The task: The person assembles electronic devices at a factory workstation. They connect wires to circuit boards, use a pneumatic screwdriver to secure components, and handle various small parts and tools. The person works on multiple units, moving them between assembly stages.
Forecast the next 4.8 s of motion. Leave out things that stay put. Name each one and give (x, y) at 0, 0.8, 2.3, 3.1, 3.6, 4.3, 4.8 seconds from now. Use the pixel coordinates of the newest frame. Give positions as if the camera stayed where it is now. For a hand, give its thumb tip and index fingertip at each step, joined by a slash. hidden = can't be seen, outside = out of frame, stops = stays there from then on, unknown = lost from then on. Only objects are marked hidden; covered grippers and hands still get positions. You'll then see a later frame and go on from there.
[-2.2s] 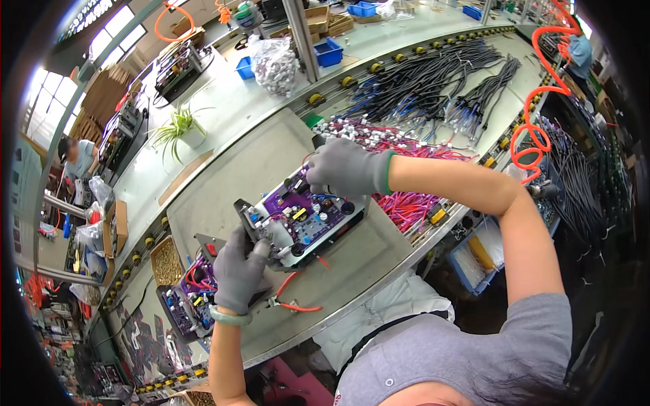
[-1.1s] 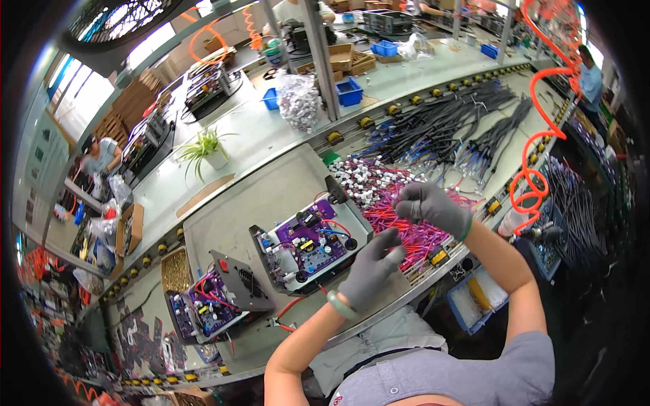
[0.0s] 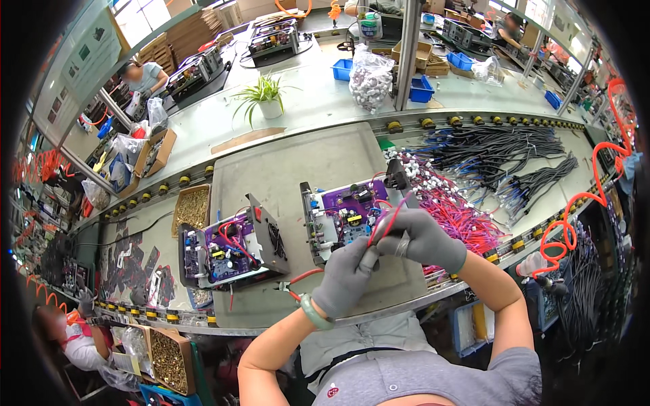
red and purple wires with white connectors: (385, 222) (360, 179) (363, 183) (365, 186) (371, 187) (375, 174) (387, 177)
left hand: (375, 249)/(378, 249) (358, 188)/(354, 187) (364, 200)/(359, 197) (364, 202)/(358, 202) (364, 207)/(360, 204) (392, 185)/(387, 185) (385, 188)/(382, 188)
right hand: (381, 243)/(379, 235) (382, 205)/(383, 203) (375, 190)/(378, 187) (371, 193)/(375, 191) (375, 193)/(381, 192) (401, 178)/(397, 172) (398, 183)/(397, 180)

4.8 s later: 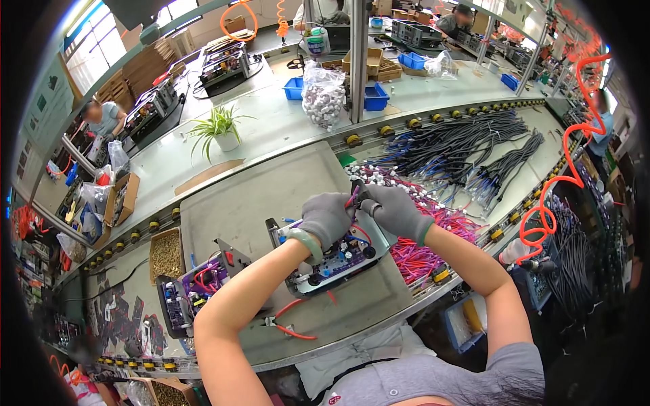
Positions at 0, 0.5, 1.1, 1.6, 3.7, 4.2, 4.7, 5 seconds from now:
red and purple wires with white connectors: (352, 198) (347, 207) (343, 204) hidden (342, 219) stops
left hand: (351, 209)/(349, 209) (349, 212)/(347, 212) (345, 207)/(337, 197) (337, 212)/(331, 213) (327, 204)/(323, 210) (299, 224)/(300, 219) (385, 198)/(384, 183) (297, 232)/(300, 225)
right hand: (364, 203)/(363, 199) (366, 201)/(369, 199) (366, 204)/(365, 200) (360, 206)/(361, 202) (375, 183)/(364, 196) (441, 191)/(441, 188) (392, 192)/(390, 180) (348, 212)/(346, 191)

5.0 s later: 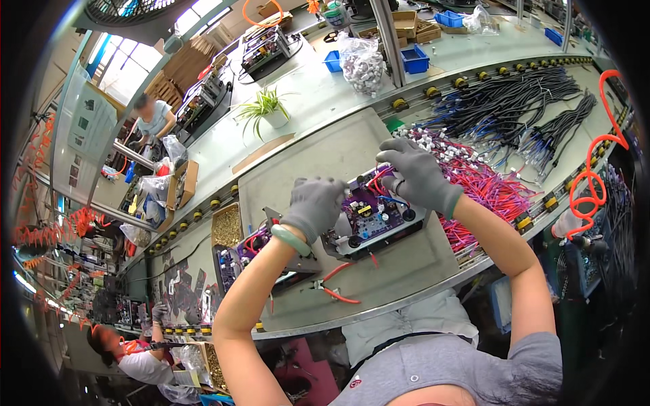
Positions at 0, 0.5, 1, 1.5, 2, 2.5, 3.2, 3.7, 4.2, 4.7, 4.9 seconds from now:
open device chassis with purple circuit board: (371, 211) (371, 212) (369, 213) (366, 212) (374, 205) (372, 206) (366, 203) (363, 184) (380, 173) stops
open device chassis with purple circuit board: (260, 259) (260, 259) (260, 259) (260, 259) (260, 259) (260, 259) (260, 259) (273, 257) (260, 260) (272, 253) (282, 263)
left hand: (341, 196)/(345, 190) (343, 200)/(343, 200) (353, 206)/(344, 204) (333, 179)/(334, 185) (317, 197)/(313, 197) (323, 209)/(317, 209) (234, 221)/(228, 205) (270, 287)/(259, 276) (269, 257)/(268, 252) (276, 253)/(274, 250) (279, 268)/(277, 264)
right hand: (387, 174)/(383, 153) (388, 181)/(383, 167) (387, 183)/(383, 170) (383, 185)/(380, 176) (334, 203)/(332, 199) (339, 199)/(338, 197) (367, 243)/(353, 236) (363, 237)/(363, 235) (480, 169)/(476, 166) (503, 154)/(502, 144) (506, 159)/(504, 150)

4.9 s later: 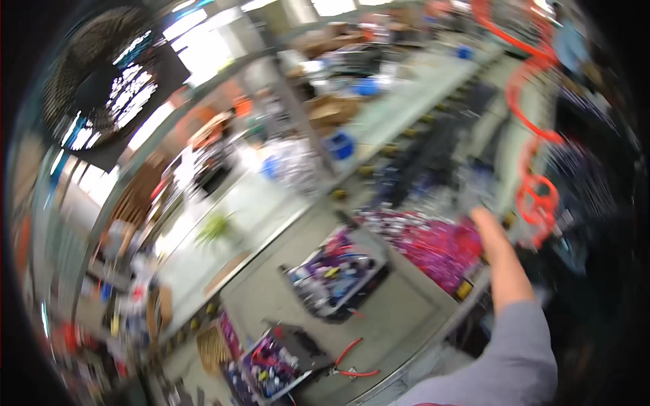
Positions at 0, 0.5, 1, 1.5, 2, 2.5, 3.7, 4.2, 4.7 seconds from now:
open device chassis with purple circuit board: (274, 365) (288, 346) (294, 335) (293, 337) (292, 336) (269, 368) (269, 368) (269, 368) (273, 362)
black power cable: hidden hidden hidden (301, 337) (309, 342) (380, 292) (371, 307) (375, 311) (380, 301)
left hand: (273, 371)/(270, 368) (291, 380)/(274, 378) (294, 370)/(276, 370) (295, 376)/(281, 377) (287, 385)/(268, 380) (282, 371)/(273, 357) (258, 346)/(261, 344) (275, 346)/(273, 347) (278, 341)/(276, 341)

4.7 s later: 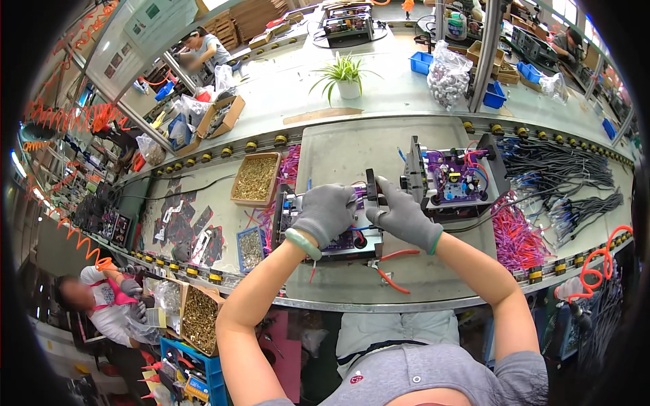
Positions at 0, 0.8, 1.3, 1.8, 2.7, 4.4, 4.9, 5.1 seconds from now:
left hand: (352, 202)/(347, 202) (351, 206)/(343, 207) (356, 202)/(349, 201) (348, 208)/(342, 209) (350, 210)/(345, 209) (355, 196)/(354, 190) (354, 203)/(350, 204) (355, 202)/(350, 202)
right hand: (371, 211)/(379, 180) (373, 213)/(381, 178) (371, 214)/(381, 180) (370, 215)/(380, 181) (372, 218)/(381, 182) (376, 195)/(377, 163) (371, 210)/(378, 181) (371, 209)/(378, 181)

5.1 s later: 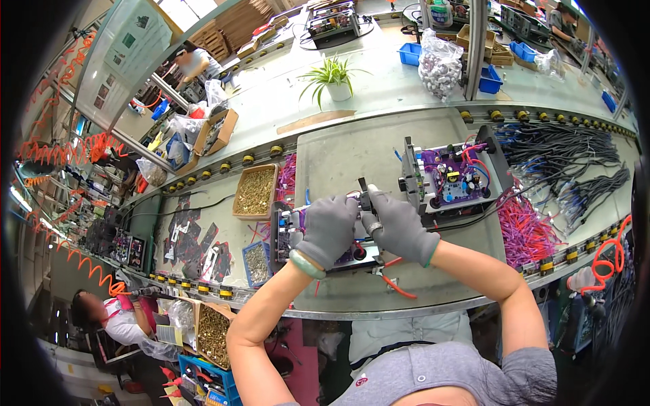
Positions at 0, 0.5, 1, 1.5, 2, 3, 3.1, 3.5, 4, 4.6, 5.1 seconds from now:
black power cable: (465, 225) (458, 224) (446, 255) (458, 251) stops
black power cable: hidden hidden hidden (557, 185) (544, 149) (515, 147) (519, 150) (515, 151) (536, 171) (548, 172) (542, 182)
left hand: (351, 212)/(345, 212) (353, 212)/(338, 211) (323, 215)/(318, 218) (327, 213)/(324, 209) (326, 217)/(321, 217) (489, 174)/(489, 169) (488, 174)/(490, 168) (480, 188)/(480, 181) (460, 188)/(455, 182) (504, 157)/(504, 151) (483, 162)/(478, 158)
right hand: (368, 217)/(373, 187) (368, 218)/(371, 195) (475, 236)/(473, 246) (540, 183)/(541, 174) (539, 159)/(544, 151) (511, 170)/(511, 164) (508, 174)/(509, 169) (508, 180)/(508, 176) (506, 192)/(507, 188) (517, 160)/(515, 134) (489, 162)/(489, 158)

